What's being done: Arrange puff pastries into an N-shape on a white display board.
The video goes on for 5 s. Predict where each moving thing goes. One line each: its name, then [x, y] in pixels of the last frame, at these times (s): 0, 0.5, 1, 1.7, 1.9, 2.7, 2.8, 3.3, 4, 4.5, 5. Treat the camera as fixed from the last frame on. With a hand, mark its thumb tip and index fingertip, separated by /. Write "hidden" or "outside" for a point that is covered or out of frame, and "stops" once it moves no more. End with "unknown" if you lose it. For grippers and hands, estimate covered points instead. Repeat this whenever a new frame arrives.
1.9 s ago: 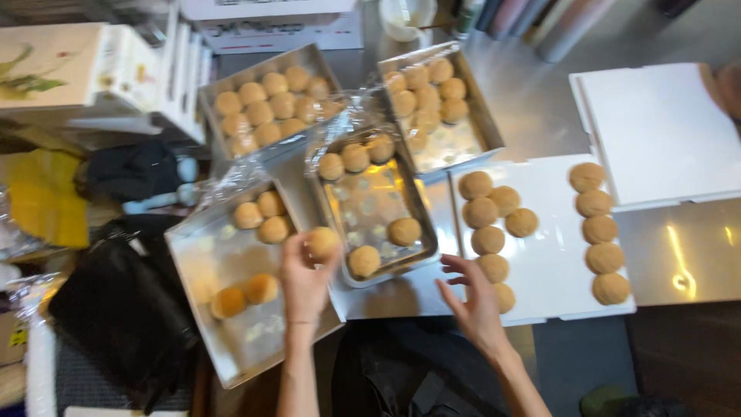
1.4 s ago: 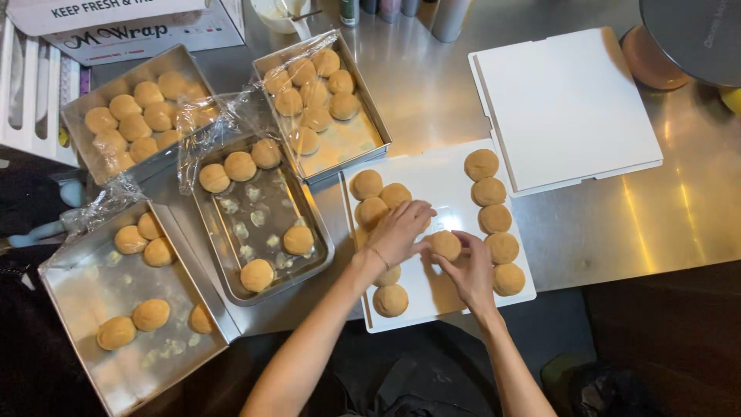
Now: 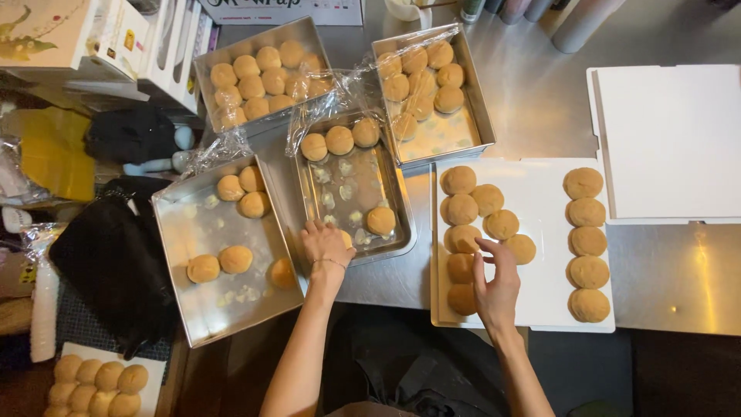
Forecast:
round golden puff pastry: [343, 240] [328, 225] [420, 203] [535, 267] [546, 268] [537, 270] [537, 270] [541, 271] [546, 272] [536, 276] [494, 237]
round golden puff pastry: [381, 220] [377, 215] [453, 255] [585, 323] [590, 319] [556, 286] [557, 286] [567, 289] [570, 293] [565, 295] [550, 276]
round golden puff pastry: [589, 305] [589, 305] [589, 305] [589, 305] [589, 305] [589, 305] [589, 300] [588, 301] [592, 304] [598, 307] [605, 310]
left hand: [353, 252]/[329, 231] [342, 235]/[317, 213] [426, 220]/[411, 176] [508, 266]/[549, 247] [529, 280]/[554, 246] [532, 288]/[556, 263] [540, 300]/[562, 264] [553, 302]/[575, 272] [522, 284]/[526, 255] [526, 284]/[551, 269] [501, 261]/[494, 220]
right hand: [475, 253]/[477, 238] [384, 217]/[384, 194] [404, 232]/[417, 202] [567, 327]/[603, 314] [571, 324]/[609, 309] [553, 301]/[587, 280] [579, 308]/[611, 295] [575, 314]/[611, 292] [568, 317]/[602, 290] [555, 307]/[571, 275] [531, 288]/[553, 249]

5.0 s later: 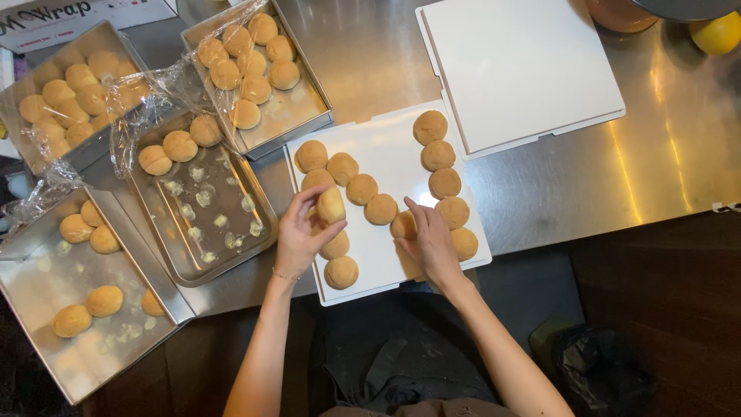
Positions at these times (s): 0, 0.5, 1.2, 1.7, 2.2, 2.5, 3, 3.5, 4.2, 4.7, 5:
round golden puff pastry: [331, 205] [396, 241] [445, 241] [442, 246] [432, 236] [427, 237] [428, 238] [433, 247] [388, 274] [472, 262] [462, 246]
round golden puff pastry: [463, 243] [455, 243] [483, 249] [477, 250] [467, 247] [457, 245] [454, 244] [472, 248] [430, 242] [433, 235] [434, 236]
left hand: [346, 226]/[329, 188] [406, 262]/[397, 220] [454, 255]/[431, 230] [442, 265]/[428, 236] [421, 240]/[433, 218] [417, 246]/[428, 216] [427, 261]/[426, 217] [434, 266]/[428, 228] [404, 291]/[375, 255] [464, 278]/[477, 243] [446, 262]/[460, 229]
right hand: [400, 242]/[406, 199] [458, 249]/[481, 225] [484, 252]/[481, 243] [476, 253]/[475, 240] [453, 256]/[481, 232] [449, 264]/[470, 230] [448, 263]/[468, 230] [458, 263]/[481, 234] [442, 258]/[430, 227] [499, 249]/[502, 230] [469, 267]/[485, 234]

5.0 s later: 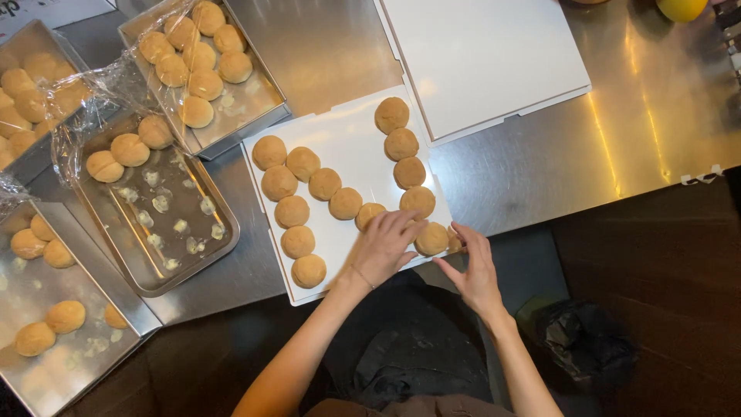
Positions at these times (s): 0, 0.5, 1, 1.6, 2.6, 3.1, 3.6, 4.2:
left hand: [414, 256]/[425, 222] [404, 245]/[402, 212] [354, 258]/[339, 236] [407, 279]/[407, 250] [281, 279]/[271, 260] [258, 265]/[252, 229] [242, 215]/[241, 184] [233, 183]/[233, 155]
right hand: [437, 260]/[451, 225] [424, 251]/[438, 216] [426, 254]/[436, 221] [445, 258]/[445, 230] [442, 246]/[447, 221] [464, 208]/[453, 183] [432, 146]/[424, 126] [398, 101]/[389, 94]

